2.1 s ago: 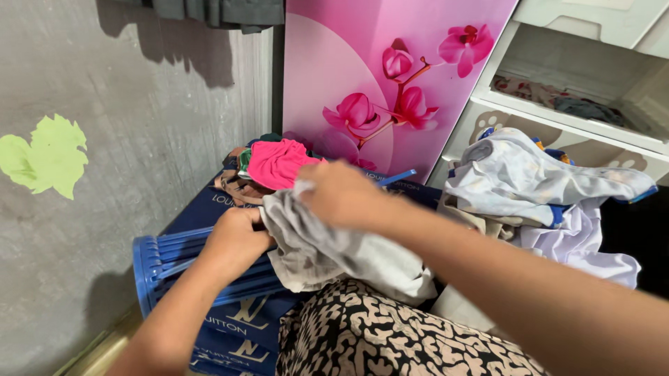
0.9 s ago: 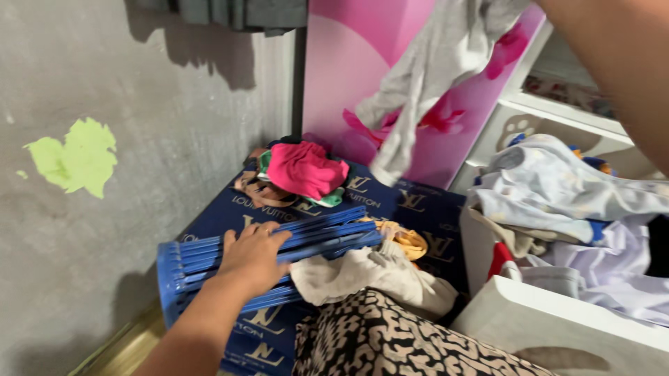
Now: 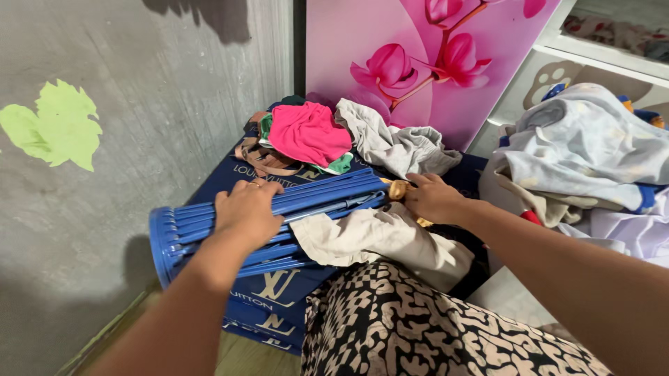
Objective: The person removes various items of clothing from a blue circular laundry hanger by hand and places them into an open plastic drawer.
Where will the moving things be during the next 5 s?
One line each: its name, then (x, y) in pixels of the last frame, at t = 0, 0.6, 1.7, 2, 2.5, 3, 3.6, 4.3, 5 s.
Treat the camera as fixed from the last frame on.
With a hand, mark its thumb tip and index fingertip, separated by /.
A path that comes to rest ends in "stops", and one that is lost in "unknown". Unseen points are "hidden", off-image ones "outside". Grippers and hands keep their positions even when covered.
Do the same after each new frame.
blue circular laundry hanger: (267, 225) (270, 227) (270, 243) (277, 240) (259, 243) (259, 245) (256, 243) (255, 248) (269, 229)
small yellow garment: (402, 194) (422, 170) (439, 215) (369, 295) (473, 112) (415, 176) stops
cream buttoned shorts: (382, 240) (382, 240) (382, 240) (382, 240) (382, 240) (383, 257) (388, 258) (389, 227) (493, 133)
left hand: (281, 222)/(279, 193) (293, 229)/(281, 187) (335, 190)/(320, 167) (337, 183)/(320, 157) (304, 217)/(297, 177) (281, 265)/(289, 259) (287, 257)/(288, 251) (298, 212)/(284, 209) (303, 222)/(293, 216)
right hand: (417, 211)/(415, 206) (442, 135)/(439, 125) (413, 194)/(410, 184) (363, 276)/(355, 269) (467, 42)/(470, 32) (404, 230)/(413, 221) (411, 221)/(412, 210) (402, 147)/(411, 131) (559, 27)/(566, 28)

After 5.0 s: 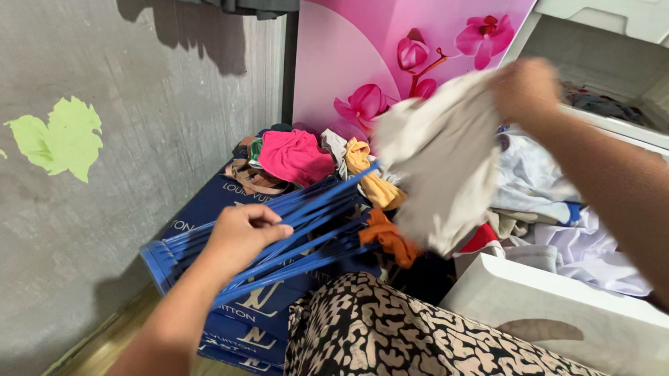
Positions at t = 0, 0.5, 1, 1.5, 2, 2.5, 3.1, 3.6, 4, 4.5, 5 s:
blue circular laundry hanger: (256, 238) (252, 240) (261, 239) (259, 238) (257, 245) (251, 236) (236, 239) (233, 241) stops
cream buttoned shorts: (444, 157) (426, 96) (376, 145) stops
small orange garment: (389, 237) (389, 237) (389, 237) (384, 234) (425, 194) (402, 221) (356, 287) (351, 258) (347, 278) (336, 313) (476, 149)
left hand: (288, 232)/(279, 227) (276, 248)/(281, 247) (282, 273)/(289, 255) (286, 255)/(290, 256) (293, 256)/(287, 234) (300, 199)/(290, 205) (298, 208)/(279, 204) (289, 199)/(273, 201) (291, 202)/(281, 203) (294, 208)/(287, 205) (286, 217)/(276, 206)
right hand: (495, 82)/(500, 83) (509, 10)/(486, 11) (408, 187)/(397, 183) (376, 238)/(375, 237) (460, 107)/(452, 97) (415, 138)/(402, 143) (377, 136)/(390, 120) (380, 130)/(407, 82) (340, 175)/(372, 132) (330, 240)/(301, 239) (566, 36)/(550, 20)

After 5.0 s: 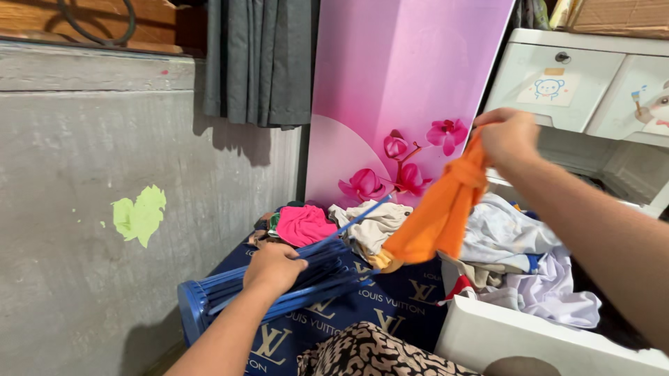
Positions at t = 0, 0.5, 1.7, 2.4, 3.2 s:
blue circular laundry hanger: (267, 287) (282, 298) (289, 306) (305, 233) (325, 155)
small orange garment: (441, 209) (388, 213) (368, 217) (368, 217) hidden
left hand: (304, 265)/(296, 258) (372, 251)/(351, 229) (301, 339)/(290, 272) (327, 261)/(343, 230) (331, 67)/(232, 28)
right hand: (487, 134)/(475, 126) (426, 150)/(418, 140) (388, 260)/(381, 254) (338, 283)/(340, 230) (346, 212)/(362, 169)

